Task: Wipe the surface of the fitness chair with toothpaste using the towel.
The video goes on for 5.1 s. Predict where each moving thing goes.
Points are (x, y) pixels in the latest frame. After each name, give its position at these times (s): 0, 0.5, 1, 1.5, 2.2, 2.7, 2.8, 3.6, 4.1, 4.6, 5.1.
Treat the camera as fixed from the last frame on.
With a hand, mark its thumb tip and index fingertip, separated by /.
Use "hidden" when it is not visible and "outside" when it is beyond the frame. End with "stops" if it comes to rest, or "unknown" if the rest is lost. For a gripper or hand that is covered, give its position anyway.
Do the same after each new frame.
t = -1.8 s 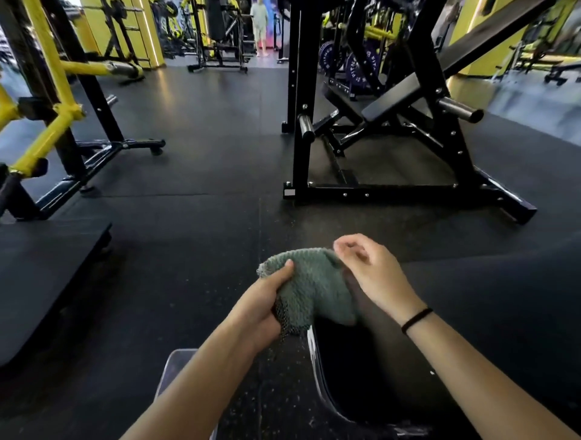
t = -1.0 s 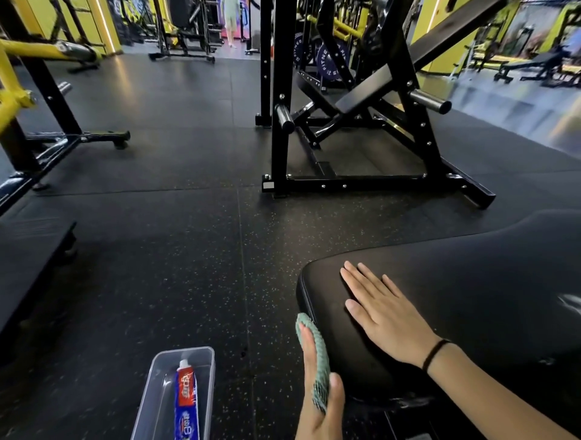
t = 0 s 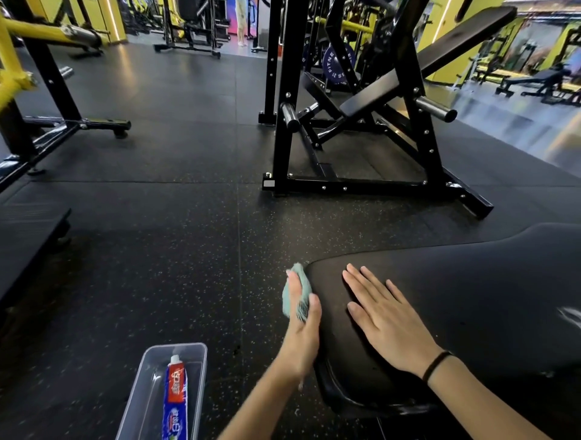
green towel: (298, 292) (302, 313) (315, 364) (299, 311) (299, 266) (354, 249) (350, 248) (318, 368) (298, 263) (323, 397) (299, 275)
left hand: (318, 293)/(291, 267) (327, 317)/(295, 286) (351, 375)/(309, 325) (334, 319)/(303, 290) (308, 260)/(328, 260) (367, 236)/(357, 253) (358, 236)/(352, 253) (360, 385)/(313, 332) (308, 248)/(321, 254) (375, 427)/(321, 358) (312, 260)/(315, 252)
right hand: (365, 308)/(347, 265) (360, 309)/(346, 267) (356, 308)/(346, 268) (355, 307)/(346, 267) (365, 307)/(348, 265) (356, 295)/(344, 262) (357, 298)/(344, 265) (368, 310)/(349, 267) (358, 304)/(344, 266) (362, 312)/(347, 268) (359, 307)/(346, 267)

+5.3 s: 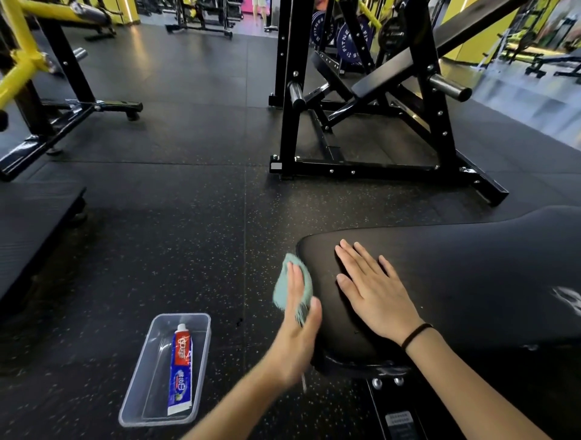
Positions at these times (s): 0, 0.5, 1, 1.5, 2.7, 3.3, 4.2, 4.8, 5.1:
green towel: (293, 286) (292, 255) (313, 229) (325, 318) (375, 250) (420, 323) (362, 311) (355, 257) (346, 332)
left hand: (319, 294)/(292, 260) (312, 249)/(300, 230) (316, 218)/(325, 239) (374, 358)/(368, 333) (419, 275)/(412, 239) (474, 366)/(452, 324) (420, 348)/(399, 316) (399, 284)/(391, 246) (403, 366)/(377, 329)
right hand: (344, 275)/(337, 240) (349, 276)/(338, 240) (346, 269)/(335, 239) (368, 253)/(362, 230) (449, 274)/(434, 247) (460, 271)/(445, 250) (442, 280)/(440, 252) (413, 284)/(406, 255) (423, 292)/(404, 256)

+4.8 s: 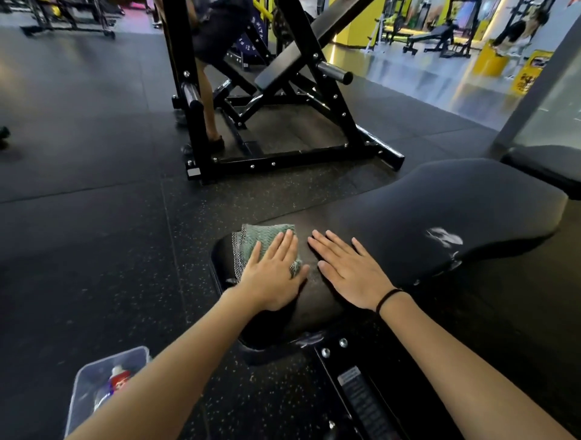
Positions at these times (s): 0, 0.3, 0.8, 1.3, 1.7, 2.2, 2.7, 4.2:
green towel: (265, 249) (265, 321) (226, 302) (216, 297) (206, 251) (229, 322) (227, 258) (339, 263)
left hand: (307, 262)/(296, 230) (316, 334)/(296, 308) (242, 299)/(210, 279) (224, 285)/(204, 275) (214, 238)/(223, 232) (253, 333)/(224, 294) (169, 223)/(229, 230) (340, 244)/(333, 254)
right hand: (318, 259)/(310, 234) (325, 264)/(309, 236) (326, 264)/(310, 236) (326, 263)/(309, 235) (326, 260)/(308, 234) (318, 262)/(309, 238) (229, 313)/(237, 275) (300, 186)/(298, 189)

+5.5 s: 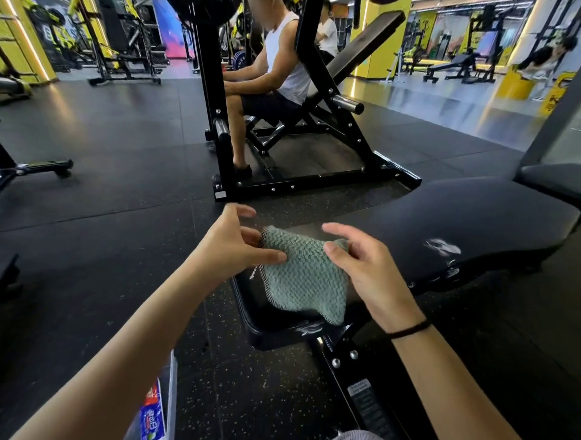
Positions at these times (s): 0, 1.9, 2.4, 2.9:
green towel: (305, 274) hidden hidden (363, 295)

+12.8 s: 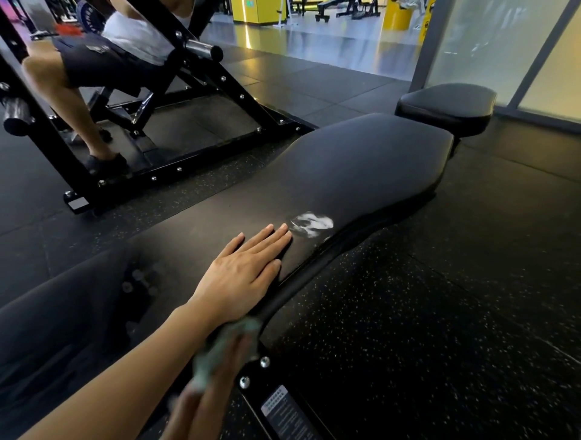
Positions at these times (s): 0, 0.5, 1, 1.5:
green towel: hidden hidden (375, 228) (405, 209)

